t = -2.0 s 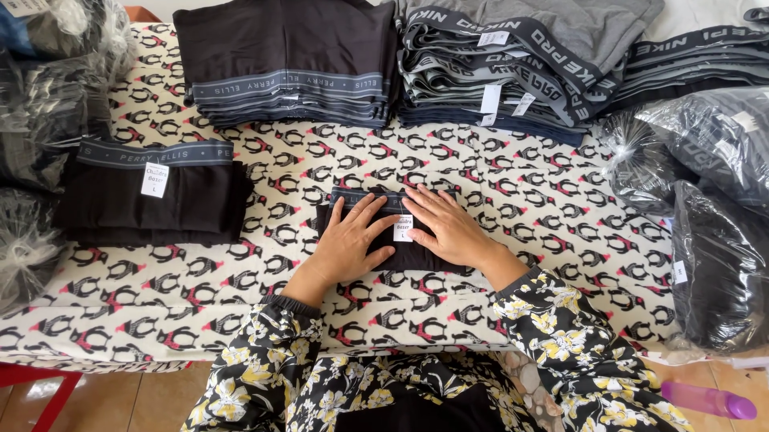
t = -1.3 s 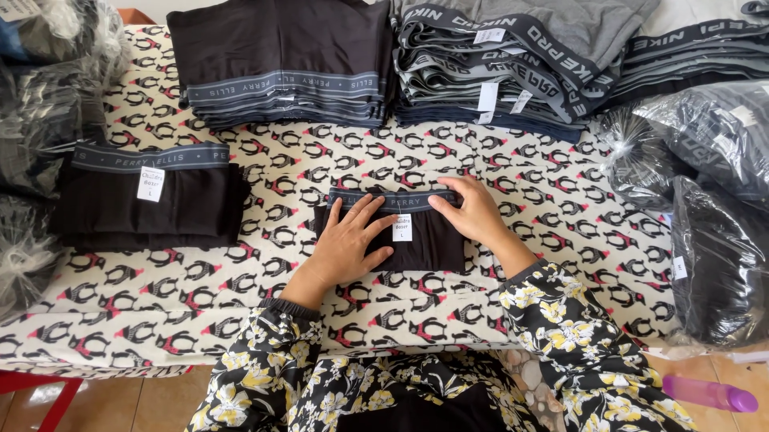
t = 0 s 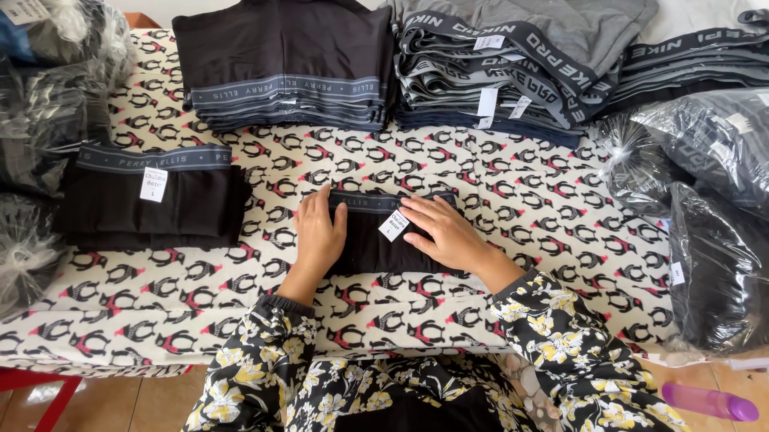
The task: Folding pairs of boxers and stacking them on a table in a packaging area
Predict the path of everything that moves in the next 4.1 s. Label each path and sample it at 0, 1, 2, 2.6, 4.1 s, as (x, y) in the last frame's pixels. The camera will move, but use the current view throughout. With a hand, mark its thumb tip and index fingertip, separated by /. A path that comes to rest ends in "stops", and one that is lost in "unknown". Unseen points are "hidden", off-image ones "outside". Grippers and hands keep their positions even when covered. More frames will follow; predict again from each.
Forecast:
left hand: (343, 207)/(329, 188) (340, 210)/(333, 188) (380, 235)/(388, 217) (382, 243)/(393, 229) (393, 251)/(394, 221)
right hand: (405, 236)/(397, 210) (432, 201)/(439, 189) (400, 241)/(404, 211) (406, 229)/(400, 202) (393, 251)/(399, 210)

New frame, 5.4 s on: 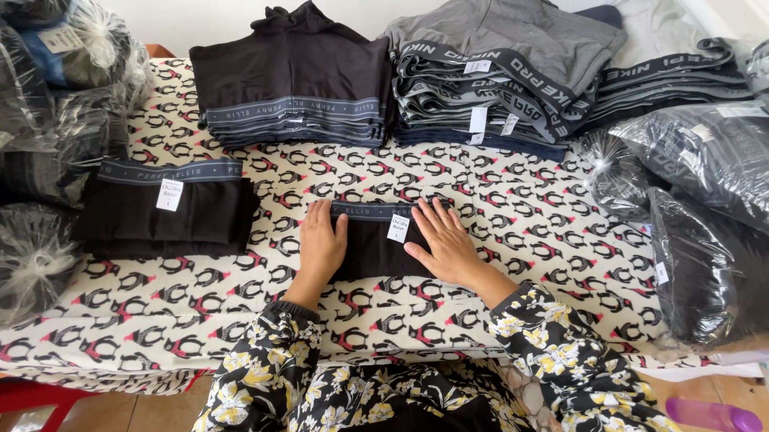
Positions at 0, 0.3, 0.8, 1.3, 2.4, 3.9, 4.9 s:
left hand: (346, 217)/(329, 202) (342, 212)/(334, 212) (332, 211)/(336, 210) (337, 217)/(321, 196) (394, 256)/(391, 218) (393, 242)/(379, 212) (326, 229)/(321, 219)
right hand: (404, 248)/(413, 211) (404, 246)/(412, 210) (438, 211)/(448, 206) (427, 213)/(433, 189) (420, 234)/(422, 205) (408, 250)/(409, 215) (446, 233)/(457, 196)

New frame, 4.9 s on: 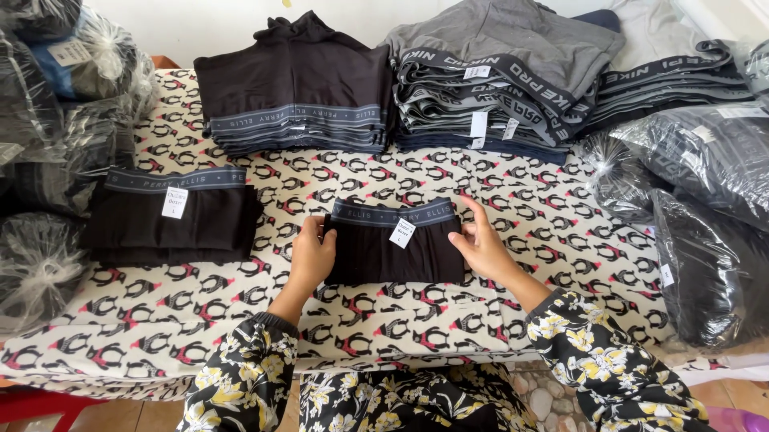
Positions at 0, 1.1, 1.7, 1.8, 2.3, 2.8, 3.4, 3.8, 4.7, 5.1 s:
black Perry Ellis boxers with white tag: (393, 242) (144, 205) (165, 209) (164, 208) (155, 212) stops
black Perry Ellis boxers: (292, 79) (292, 79) (292, 79) (292, 79) (292, 79) (292, 79) (292, 79) (302, 97) (369, 217) (380, 247)
left hand: (331, 234)/(326, 224) (45, 201)/(39, 181) (87, 190)/(90, 190) (109, 180)/(89, 190) (112, 187)/(87, 196) (293, 186)/(279, 164) (346, 212)/(333, 199) (317, 189)/(289, 159) (317, 280)/(342, 258) (349, 329)/(340, 293)
right hand: (451, 237)/(461, 199) (217, 213)/(212, 182) (228, 221)/(224, 191) (227, 219)/(222, 188) (272, 180)/(270, 160) (364, 144)/(361, 123) (372, 132)/(367, 128) (385, 153)/(379, 152) (478, 253)/(470, 256) (481, 308)/(470, 304)

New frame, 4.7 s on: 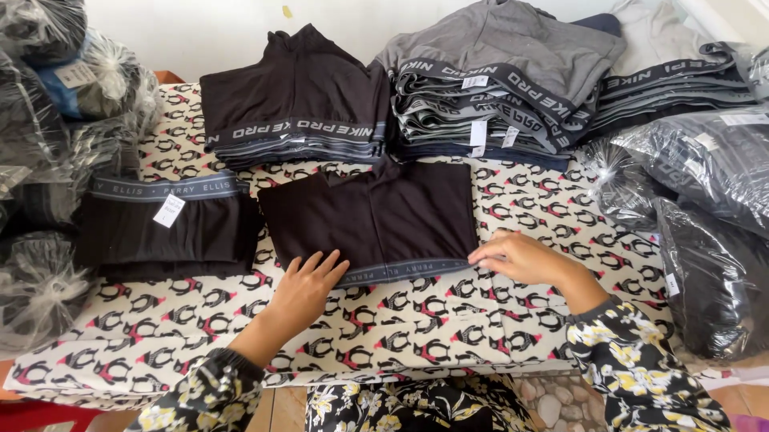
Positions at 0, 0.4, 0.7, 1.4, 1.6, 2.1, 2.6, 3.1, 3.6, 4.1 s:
black Perry Ellis boxers: (373, 224) (383, 255) (383, 253) (385, 253) (385, 255) (386, 252) (386, 253) (388, 250) (385, 250) (382, 249)
left hand: (322, 287)/(346, 265) (354, 336)/(344, 300) (409, 292)/(410, 263) (417, 291)/(421, 256) (417, 292)/(421, 256) (417, 292)/(421, 256) (420, 292)/(422, 257) (421, 289)/(419, 257) (334, 217)/(319, 201) (337, 217)/(317, 197)
right hand: (482, 259)/(474, 262) (485, 314)/(474, 310) (459, 197)/(463, 191) (423, 181)/(428, 182) (401, 186)/(408, 186) (397, 173)/(406, 171) (365, 188)/(379, 176) (364, 185)/(373, 177) (364, 184)/(375, 187) (398, 237)/(386, 230)

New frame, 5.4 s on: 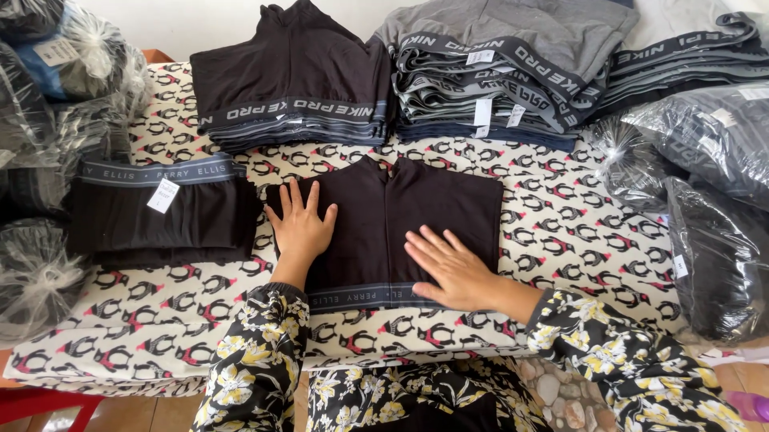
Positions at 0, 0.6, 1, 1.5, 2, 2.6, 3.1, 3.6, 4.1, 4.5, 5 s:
left hand: (335, 205)/(315, 184) (334, 206)/(314, 186) (356, 219)/(338, 199) (333, 239)/(321, 216) (413, 275)/(413, 247) (464, 322)/(478, 288) (466, 325)/(477, 285) (466, 323)/(473, 283) (488, 309)/(479, 286) (497, 315)/(489, 290) (467, 291)/(464, 284)
right hand: (413, 290)/(405, 247) (461, 224)/(472, 194) (404, 250)/(407, 215) (421, 230)/(421, 198) (428, 225)/(430, 192) (448, 195)/(451, 170) (410, 227)/(397, 200) (412, 205)/(404, 182) (465, 186)/(475, 169) (474, 186)/(495, 180) (467, 174)/(480, 165)

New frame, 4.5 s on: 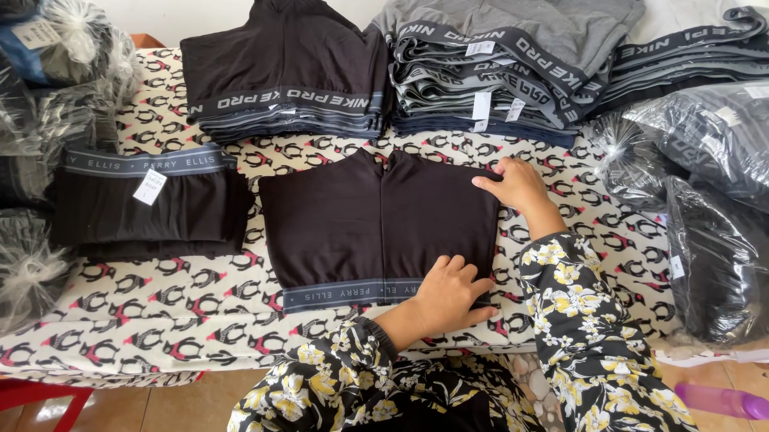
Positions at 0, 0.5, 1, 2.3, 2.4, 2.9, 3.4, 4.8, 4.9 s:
black Perry Ellis boxers: (381, 230) (375, 230) (359, 234) (358, 231) (358, 231) (358, 230) (356, 233) (384, 230) (385, 231)
left hand: (495, 312)/(488, 286) (466, 287)/(463, 279) (430, 284)/(438, 271) (446, 307)/(453, 271) (447, 307)/(453, 272) (441, 296)/(442, 272) (383, 254)/(385, 250) (366, 218)/(364, 201) (367, 218)/(367, 202)
right hand: (475, 180)/(497, 175) (469, 168)/(482, 159) (431, 156)/(433, 153) (401, 198)/(408, 171) (401, 199)/(408, 170) (399, 206)/(407, 179) (375, 236)/(380, 206) (367, 254)/(369, 223) (366, 255)/(371, 224)

